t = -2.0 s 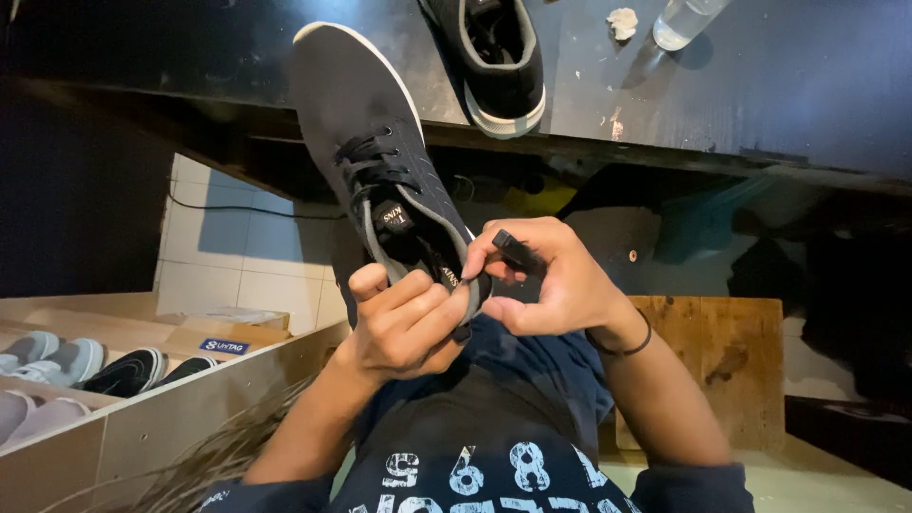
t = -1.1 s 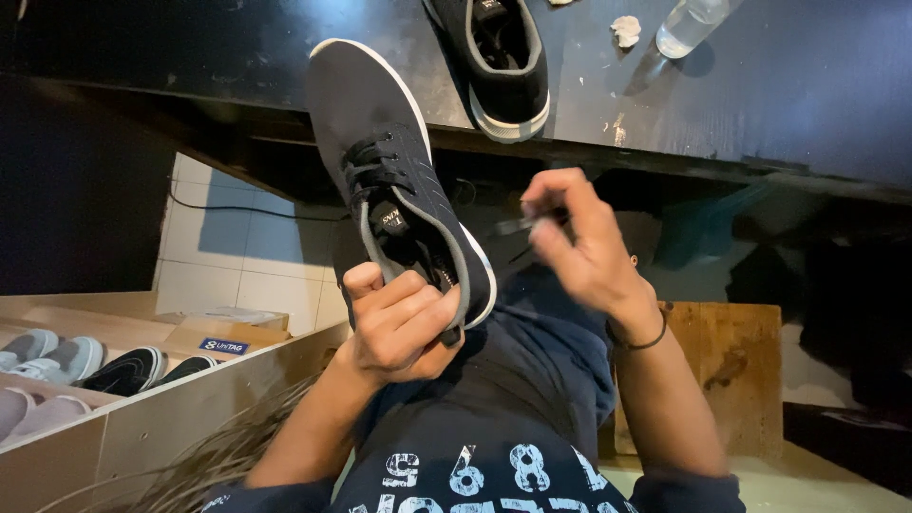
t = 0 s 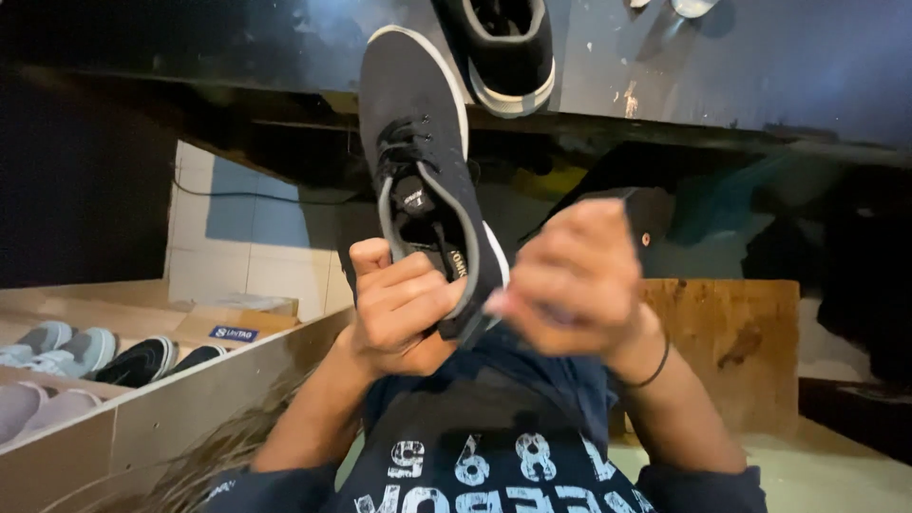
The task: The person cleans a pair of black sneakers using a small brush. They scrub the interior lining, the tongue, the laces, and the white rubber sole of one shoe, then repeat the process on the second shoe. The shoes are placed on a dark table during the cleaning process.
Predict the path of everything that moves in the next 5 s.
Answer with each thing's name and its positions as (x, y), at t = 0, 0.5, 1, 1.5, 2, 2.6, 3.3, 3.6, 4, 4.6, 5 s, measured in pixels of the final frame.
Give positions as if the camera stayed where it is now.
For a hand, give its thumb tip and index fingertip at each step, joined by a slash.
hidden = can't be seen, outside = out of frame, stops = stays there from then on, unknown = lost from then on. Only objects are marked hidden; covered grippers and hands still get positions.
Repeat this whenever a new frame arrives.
black sneaker with white sole: (423, 178) (432, 180) (427, 177) (427, 179) (431, 179) (427, 178) (424, 180) (419, 181) (420, 183) (437, 180) (439, 187)
small black brush: (530, 278) (514, 269) (512, 260) (522, 246) (522, 248) (515, 273) (536, 241) (525, 253) (543, 245) (564, 253) (565, 250)
left hand: (460, 310)/(470, 295) (472, 288)/(467, 284) (469, 280)/(466, 280) (468, 276)/(463, 274) (472, 281)/(471, 266) (479, 277)/(474, 260) (478, 273)/(476, 250) (477, 265)/(482, 250) (479, 267)/(480, 251) (469, 276)/(487, 254) (467, 274)/(486, 258)
right hand: (491, 300)/(512, 295) (473, 282)/(494, 286) (486, 258)/(505, 267) (495, 241)/(515, 257) (500, 237)/(519, 255) (473, 271)/(496, 283) (516, 240)/(529, 254) (498, 260)/(509, 272) (519, 236)/(528, 252) (525, 244)/(546, 264) (538, 232)/(550, 257)

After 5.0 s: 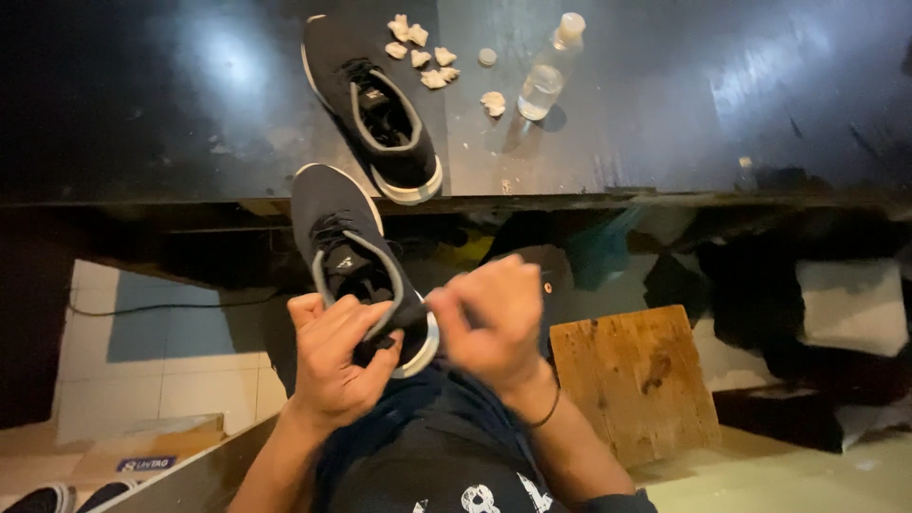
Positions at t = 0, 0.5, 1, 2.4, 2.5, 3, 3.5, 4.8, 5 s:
small black brush: (459, 298) (465, 287) (455, 291) (468, 286) (442, 321) (441, 323) (441, 322) (453, 288) (436, 310)
right hand: (435, 287)/(450, 306) (437, 279)/(449, 301) (432, 277)/(443, 321) (442, 273)/(451, 291) (400, 323)/(422, 331) (403, 325)/(421, 337) (402, 318)/(418, 330) (429, 282)/(441, 302) (407, 308)/(419, 327)

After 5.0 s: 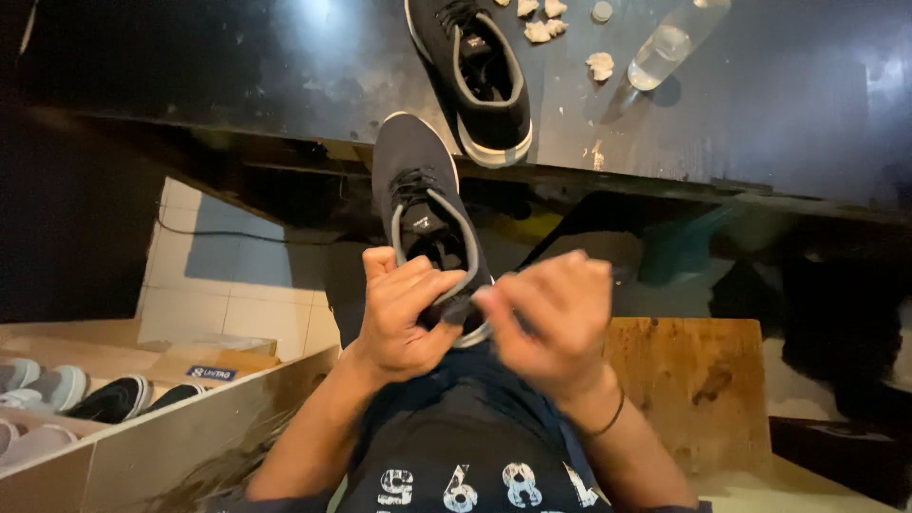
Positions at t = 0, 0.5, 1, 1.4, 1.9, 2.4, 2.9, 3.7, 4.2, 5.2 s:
small black brush: (516, 288) (544, 258) (562, 233) (543, 261) (554, 244) (521, 285) (590, 236) (574, 244) (540, 265) (588, 245)
left hand: (464, 299)/(469, 290) (465, 297)/(466, 285) (463, 298)/(462, 285) (466, 298)/(463, 289) (467, 301)/(466, 288) (476, 305)/(478, 285) (468, 301)/(470, 284) (445, 310)/(461, 267) (443, 306)/(464, 261) (443, 286)/(465, 238)
right hand: (486, 281)/(495, 302) (519, 243)/(527, 265) (539, 218)/(546, 242) (513, 249)/(522, 267) (536, 231)/(534, 258) (494, 283)/(502, 303) (571, 221)/(573, 240) (554, 224)/(563, 248) (516, 266)/(525, 270) (566, 228)/(571, 247)

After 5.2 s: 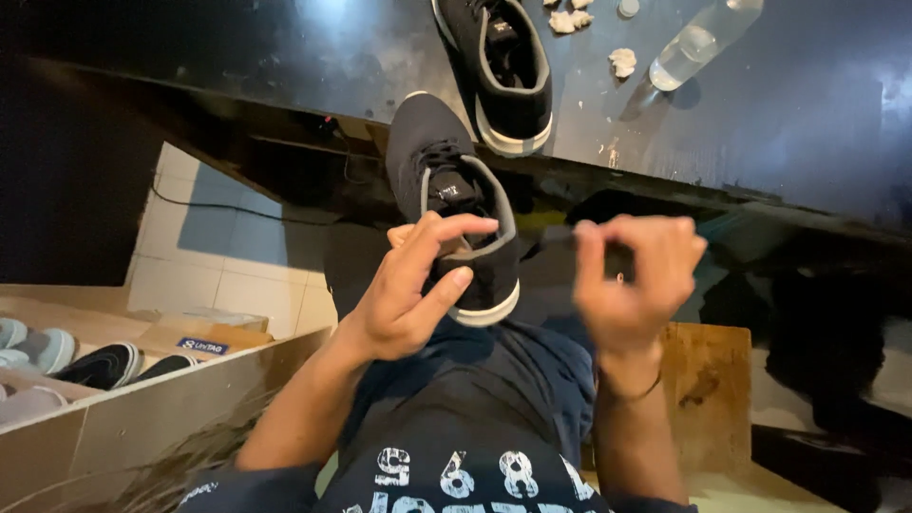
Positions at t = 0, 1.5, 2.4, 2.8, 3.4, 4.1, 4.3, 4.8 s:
black sneaker with white sole: (450, 205) (438, 201) (437, 201) (444, 197) (448, 203) (446, 204) (437, 210) (422, 202)
small black brush: (610, 238) (560, 253) (524, 292) (535, 302) (533, 287) (531, 258) (609, 211) (481, 294)
left hand: (463, 268)/(489, 221) (460, 247)/(472, 231) (456, 238)/(463, 234) (458, 235)/(466, 236) (463, 238)/(467, 241) (446, 250)/(440, 250) (425, 252)/(416, 254) (393, 262)/(393, 233)
right hand: (589, 219)/(593, 239) (532, 252)/(542, 260) (485, 295)/(495, 305) (500, 302)/(516, 311) (499, 284)/(515, 300) (493, 246)/(513, 268) (594, 184)/(597, 205) (405, 307)/(453, 223)

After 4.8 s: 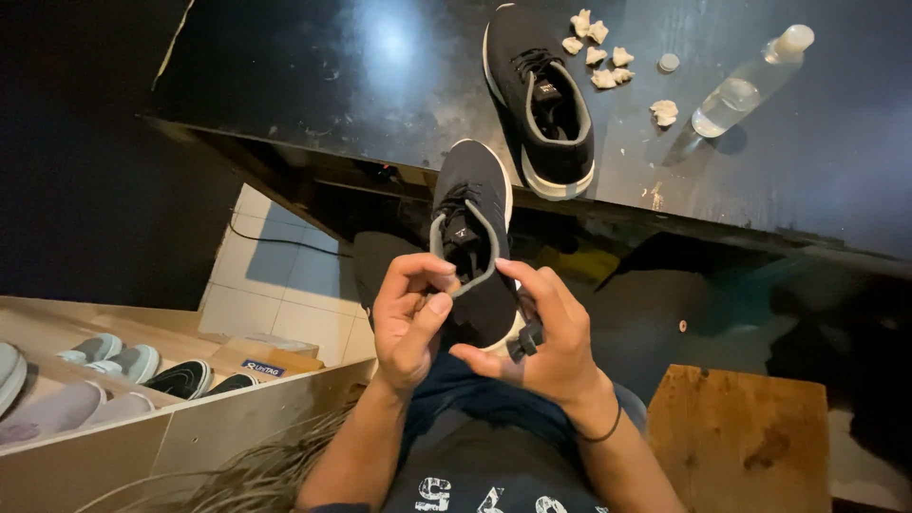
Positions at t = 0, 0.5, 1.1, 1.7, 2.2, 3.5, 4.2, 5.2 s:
small black brush: (526, 328) (574, 286) (548, 301) (583, 290) (585, 290) (602, 263) (654, 270) (596, 266)
left hand: (446, 295)/(447, 269) (497, 305)/(487, 312) (510, 312)/(509, 306) (508, 305)/(509, 302) stops
right hand: (455, 337)/(501, 262) (571, 303)/(570, 263) (508, 301)/(528, 314) (551, 281)/(564, 297) (550, 282)/(562, 301) (565, 249)/(577, 264) (697, 271)/(620, 303) (628, 260)/(576, 277)

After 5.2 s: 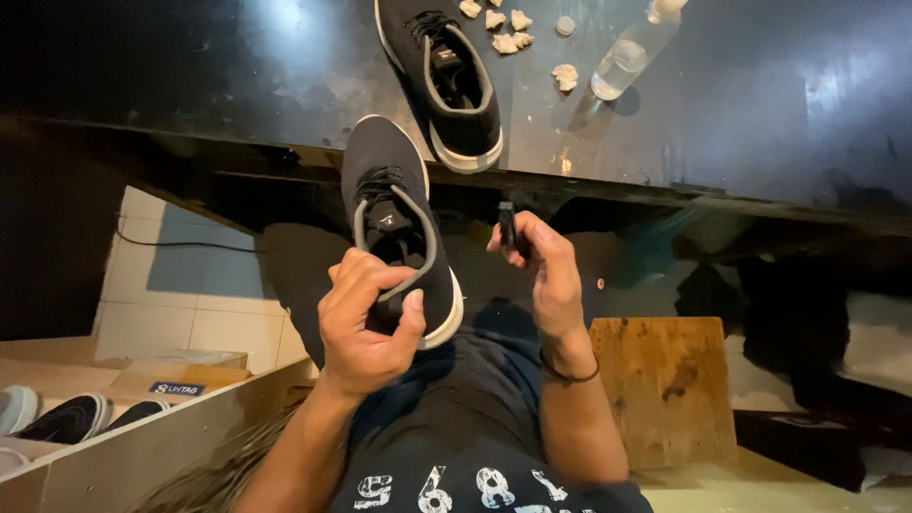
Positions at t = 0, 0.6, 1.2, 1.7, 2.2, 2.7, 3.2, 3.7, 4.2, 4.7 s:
small black brush: (509, 237) (501, 260) (534, 231) (509, 252) (491, 268) (476, 277) (474, 285) (491, 259) (502, 250) (485, 274)
right hand: (537, 228)/(492, 250) (467, 257)/(486, 265) (503, 217)/(520, 233) (472, 250)/(485, 258) (458, 266)/(471, 271) (441, 285)/(455, 290) (439, 289)/(453, 294) (461, 259)/(472, 266) (472, 245)/(482, 252) (452, 275)/(465, 279)

